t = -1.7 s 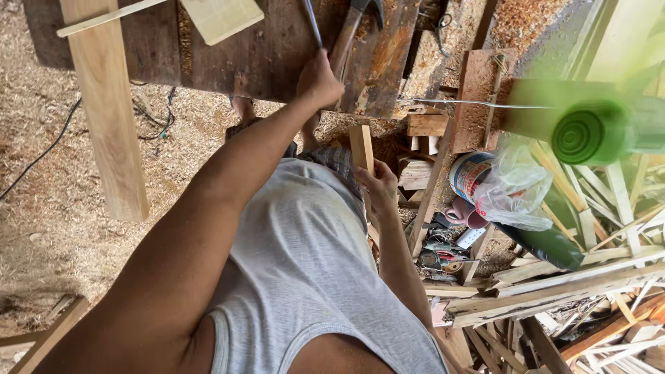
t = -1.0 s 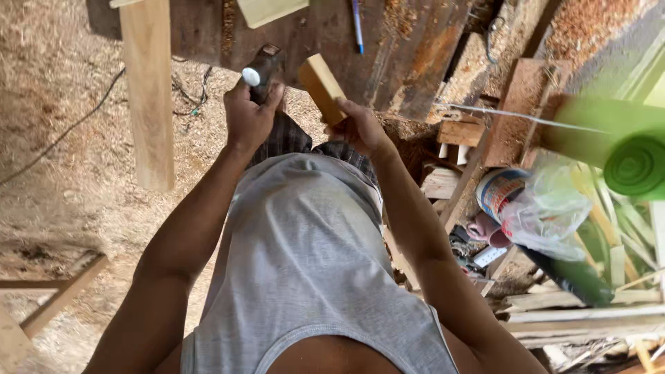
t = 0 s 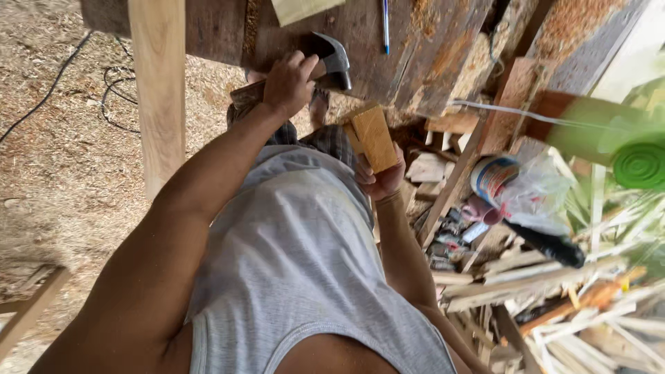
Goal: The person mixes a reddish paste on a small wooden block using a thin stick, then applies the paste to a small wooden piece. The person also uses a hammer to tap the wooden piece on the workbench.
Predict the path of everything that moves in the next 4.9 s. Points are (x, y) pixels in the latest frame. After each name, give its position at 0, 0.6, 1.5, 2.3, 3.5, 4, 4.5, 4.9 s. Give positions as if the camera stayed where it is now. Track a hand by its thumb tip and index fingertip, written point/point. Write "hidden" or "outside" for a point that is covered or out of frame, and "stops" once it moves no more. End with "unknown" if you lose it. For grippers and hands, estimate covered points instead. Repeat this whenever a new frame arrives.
claw hammer with wooden handle: (301, 73) (296, 47) stops
small rectangular wooden piece: (372, 138) (381, 122) (379, 131) (360, 137) (399, 117) (401, 121) (381, 118) (385, 117)
left hand: (313, 78)/(315, 52) (371, 112)/(377, 91) (357, 110)/(363, 101) (349, 100)/(344, 103) (398, 172)/(414, 126) (400, 154)/(399, 77) (361, 75)/(367, 83) (363, 86)/(373, 83)
right hand: (396, 139)/(365, 141) (405, 128)/(374, 129) (403, 131)/(375, 138) (379, 137)/(345, 137) (412, 117)/(393, 120) (424, 120)/(399, 111) (412, 136)/(378, 130) (392, 148)/(385, 123)

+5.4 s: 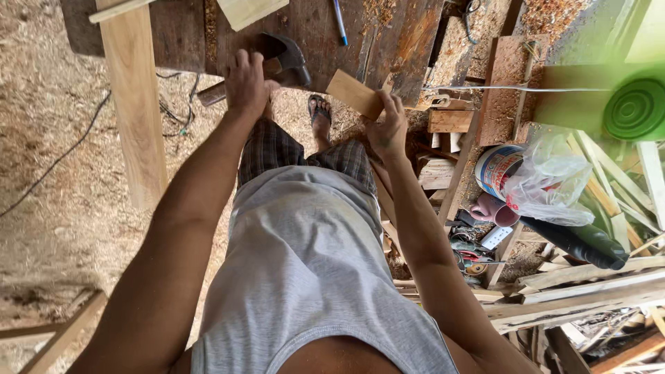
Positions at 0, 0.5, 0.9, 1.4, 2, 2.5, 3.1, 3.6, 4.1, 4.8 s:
claw hammer with wooden handle: (265, 71) (279, 101) (317, 89) (317, 87) (305, 95) (284, 96) (280, 75) (281, 114) (312, 80) (365, 79)
small rectangular wooden piece: (355, 95) (324, 76) (306, 78) (302, 70) (313, 84) (311, 87) (316, 73) (317, 63) (347, 59) (355, 52)
left hand: (278, 85)/(256, 55) (304, 104)/(298, 115) (329, 97)/(326, 96) (317, 97)/(311, 101) (306, 81)/(308, 67) (295, 72)/(291, 66) (287, 85)/(285, 103) (284, 116)/(281, 113) (315, 92)/(310, 83) (371, 86)/(372, 78)
right hand: (364, 118)/(378, 91) (338, 94)/(345, 66) (325, 98)/(338, 67) (326, 91)/(337, 66) (324, 90)/(337, 62) (331, 94)/(339, 67) (331, 93)/(344, 67) (329, 86)/(345, 57) (347, 86)/(373, 72) (358, 89)/(387, 69)

